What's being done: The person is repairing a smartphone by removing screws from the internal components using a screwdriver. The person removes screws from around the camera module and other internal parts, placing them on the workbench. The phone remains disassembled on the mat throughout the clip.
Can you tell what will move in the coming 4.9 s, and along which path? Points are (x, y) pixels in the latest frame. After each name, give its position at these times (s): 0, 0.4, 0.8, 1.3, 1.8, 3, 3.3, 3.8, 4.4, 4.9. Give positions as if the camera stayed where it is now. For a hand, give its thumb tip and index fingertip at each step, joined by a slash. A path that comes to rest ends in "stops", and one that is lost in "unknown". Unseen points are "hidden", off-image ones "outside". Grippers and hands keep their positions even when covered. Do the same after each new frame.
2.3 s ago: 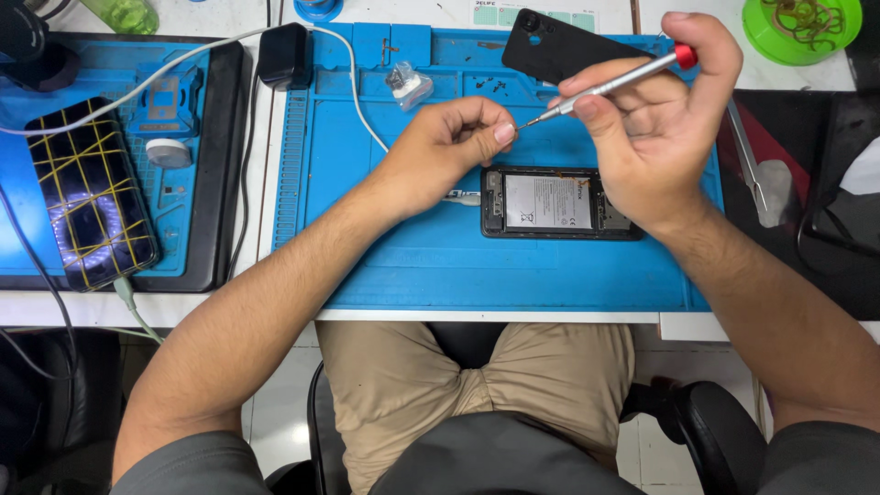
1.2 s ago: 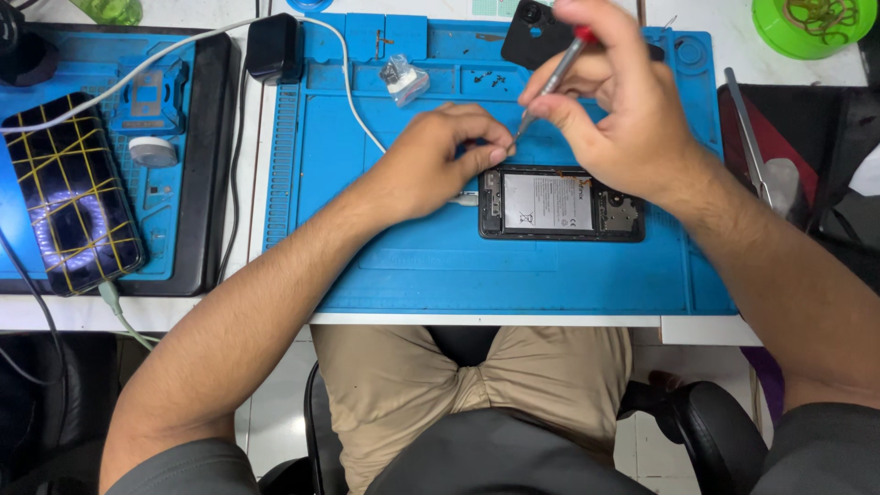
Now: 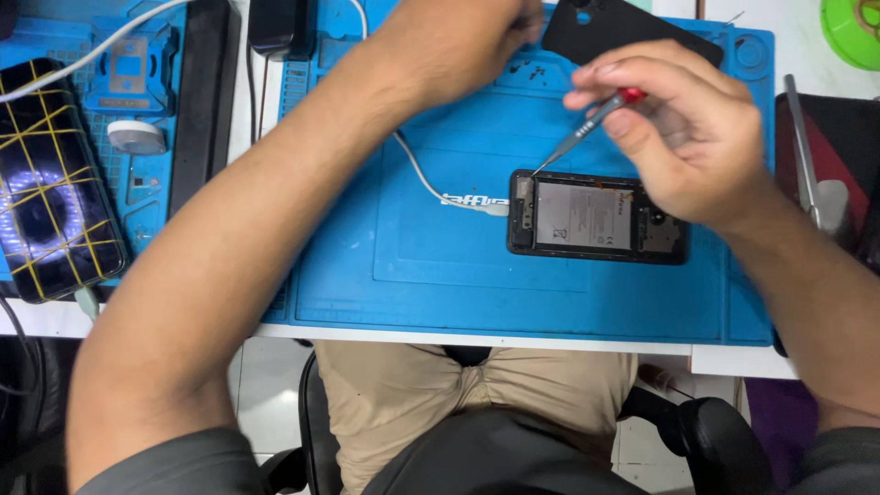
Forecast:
silver screwdriver with red cap: (587, 128) (592, 126) (577, 132) (557, 124) (563, 116) (555, 132) (550, 135) (640, 72) stops
left hand: (521, 38)/(522, 34) (532, 66)/(525, 60) (518, 74)/(521, 55) (524, 64)/(523, 47) (491, 24)/(488, 19) (499, 111)/(499, 97) (502, 113)/(505, 94) (519, 129)/(525, 119) (516, 134)/(522, 122) (516, 135)/(519, 123)
right hand: (605, 116)/(601, 79) (605, 115)/(608, 76) (590, 121)/(588, 83) (549, 135)/(557, 78) (546, 138)/(574, 72) (528, 152)/(559, 87) (547, 146)/(546, 84) (649, 71)/outside (637, 77)/outside (631, 80)/outside

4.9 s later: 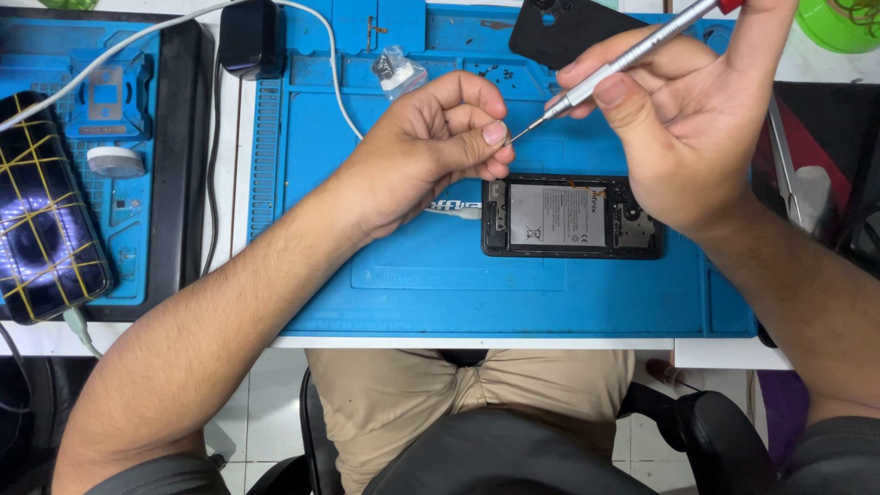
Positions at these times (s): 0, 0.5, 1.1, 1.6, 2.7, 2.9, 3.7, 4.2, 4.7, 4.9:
silver screwdriver with red cap: (619, 66) (597, 84) (525, 152) (537, 164) (522, 194) (541, 198) (514, 191) (509, 193) (506, 227) (582, 193)
tiny dark screw: (509, 142) (519, 152) (502, 202) hidden hidden hidden hidden hidden hidden hidden
left hand: (496, 130)/(500, 117) (507, 169)/(509, 132) (493, 198)/(513, 158) (491, 267)/(504, 169) (486, 263)/(494, 163) (484, 260)/(497, 159) (481, 188)/(495, 161) (448, 87)/(455, 67) (471, 82)/(466, 76) (468, 84)/(463, 76)
right hand: (609, 69)/outside (572, 106)/(638, 1) (528, 167)/(513, 104) (515, 178)/(526, 142) (522, 214)/(520, 190) (508, 228)/(509, 193) (523, 218)/(523, 187) (531, 213)/(527, 191) (491, 248)/(493, 228) (550, 203)/(590, 171)

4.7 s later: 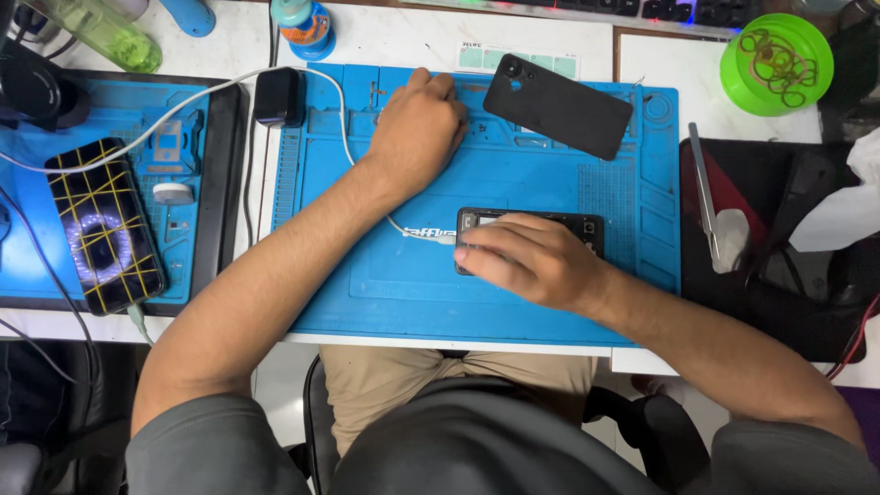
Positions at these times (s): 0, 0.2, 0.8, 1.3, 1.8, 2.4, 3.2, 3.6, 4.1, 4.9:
silver screwdriver with red cap: (474, 247) (534, 222) (615, 161) (612, 135) (565, 169) (565, 173) (515, 169) (492, 175) (502, 170) (484, 172)
left hand: (458, 128)/(454, 123) (456, 130)/(452, 123) (456, 126)/(455, 127) (468, 176)/(461, 171) (485, 204)/(489, 215) (487, 208)/(491, 217) (450, 209)/(478, 197) (448, 207)/(473, 195) (442, 115)/(448, 108) (458, 111)/(459, 99)
right hand: (464, 265)/(461, 248) (512, 230)/(537, 206) (603, 157)/(649, 111) (587, 145)/(676, 76) (550, 175)/(620, 117) (547, 184)/(613, 129) (505, 178)/(527, 124) (488, 183)/(490, 139) (497, 169)/(498, 144) (466, 186)/(463, 146)

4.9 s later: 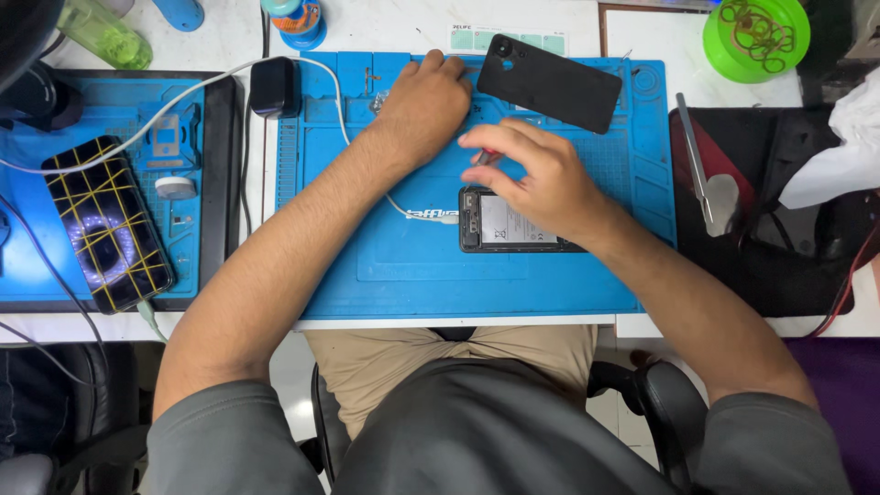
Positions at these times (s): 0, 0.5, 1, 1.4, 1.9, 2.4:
left hand: (453, 104)/(454, 92) (456, 121)/(458, 95) (461, 113)/(467, 99) (466, 116)/(470, 100) (463, 112)/(473, 94) (431, 133)/(431, 116)

